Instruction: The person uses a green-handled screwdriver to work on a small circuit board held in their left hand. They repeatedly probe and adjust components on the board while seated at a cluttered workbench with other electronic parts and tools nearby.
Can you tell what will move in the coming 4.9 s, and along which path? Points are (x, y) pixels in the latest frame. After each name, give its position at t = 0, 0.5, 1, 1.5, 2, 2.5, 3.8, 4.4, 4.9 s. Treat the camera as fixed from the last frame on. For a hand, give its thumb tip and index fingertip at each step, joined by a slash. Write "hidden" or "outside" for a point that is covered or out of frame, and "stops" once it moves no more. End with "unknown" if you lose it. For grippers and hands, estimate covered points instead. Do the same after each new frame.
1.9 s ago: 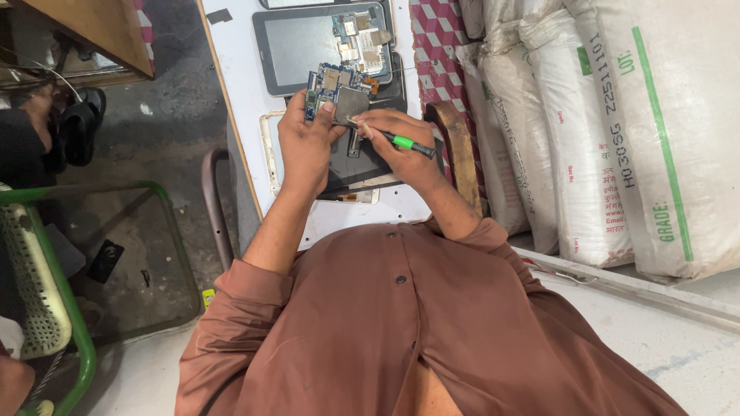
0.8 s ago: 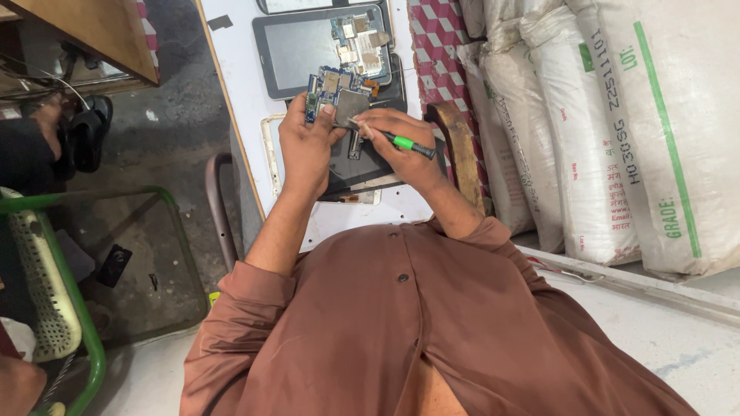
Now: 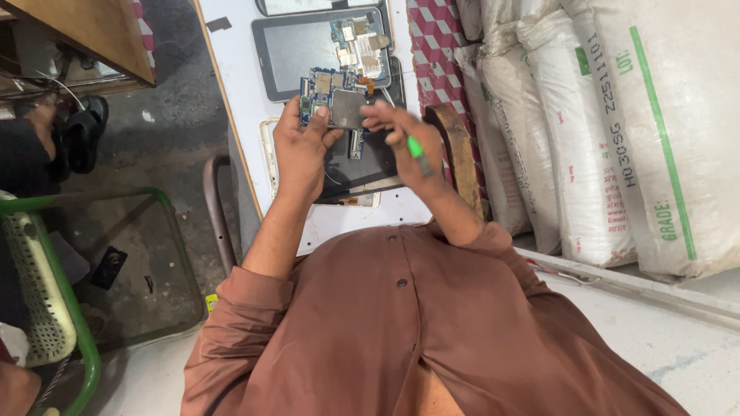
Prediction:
blue circuit board with metal shield: (336, 103) (346, 119) (346, 138) (356, 137) (348, 131) (345, 127) (358, 119) (362, 117) (367, 114)
green-handled screwdriver: (409, 136) (392, 204) (467, 164) (404, 210) (456, 174) (445, 195) (418, 144) (420, 142) (421, 137)
left hand: (322, 109)/(322, 94) (318, 144)/(322, 126) (310, 170)/(316, 133) (321, 172)/(329, 140) (313, 159)/(323, 126) (309, 143)/(313, 111) (342, 141)/(341, 120) (341, 136)/(343, 117) (349, 136)/(352, 120)
right hand: (381, 140)/(373, 111) (374, 188)/(354, 172) (414, 144)/(411, 129) (375, 203)/(358, 160) (450, 127)/(426, 119) (407, 173)/(401, 165) (374, 147)/(384, 135) (380, 136)/(385, 130) (379, 129)/(383, 123)

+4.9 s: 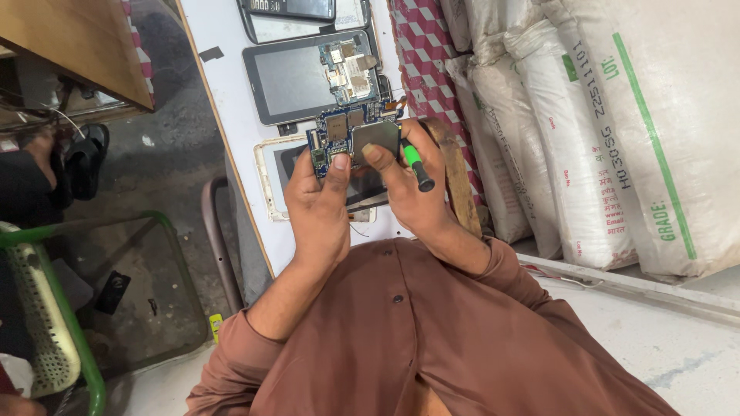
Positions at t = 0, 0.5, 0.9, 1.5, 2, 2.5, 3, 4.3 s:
blue circuit board with metal shield: (357, 135) (349, 131) (312, 129) (317, 130) stops
green-handled screwdriver: (412, 155) (415, 143) (434, 143) (397, 166) (384, 165) stops
left hand: (341, 158)/(343, 142) (328, 149)/(335, 136) (296, 142)/(307, 135) (308, 148)/(315, 136) (308, 142)/(324, 128) (315, 139)/(325, 127) (312, 139)/(321, 131) (315, 140)/(322, 133)
right hand: (369, 150)/(374, 143) (391, 125)/(380, 123) (430, 118)/(400, 121) (379, 163)/(378, 149) (365, 162)/(365, 150) stops

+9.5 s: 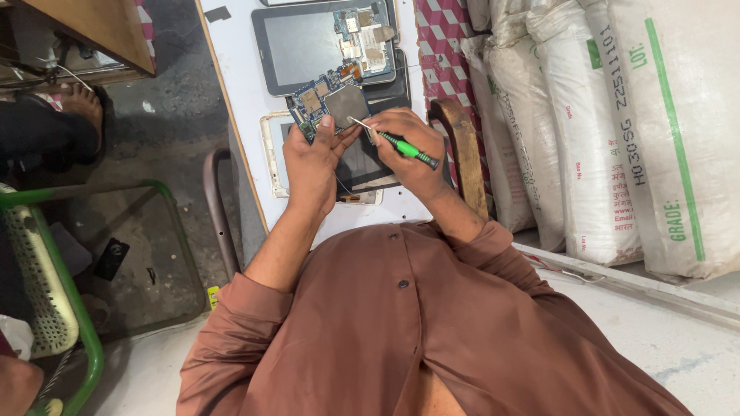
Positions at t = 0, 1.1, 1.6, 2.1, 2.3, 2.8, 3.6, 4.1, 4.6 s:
blue circuit board with metal shield: (333, 103) (333, 102) (336, 101) (352, 90) (348, 86) (350, 86) (339, 104) stops
green-handled screwdriver: (397, 142) (398, 146) (396, 145) (405, 132) (404, 129) (404, 129) (401, 143) stops
left hand: (324, 117)/(331, 110) (326, 116)/(327, 106) (333, 113)/(327, 101) (341, 95)/(341, 84) (342, 93)/(341, 80) (342, 92)/(340, 79) (330, 115)/(330, 101) stops
right hand: (373, 137)/(375, 127) (374, 138)/(376, 131) (378, 136)/(378, 130) (382, 120)/(383, 119) (380, 118)/(381, 118) (382, 117)/(381, 116) (379, 132)/(377, 130) stops

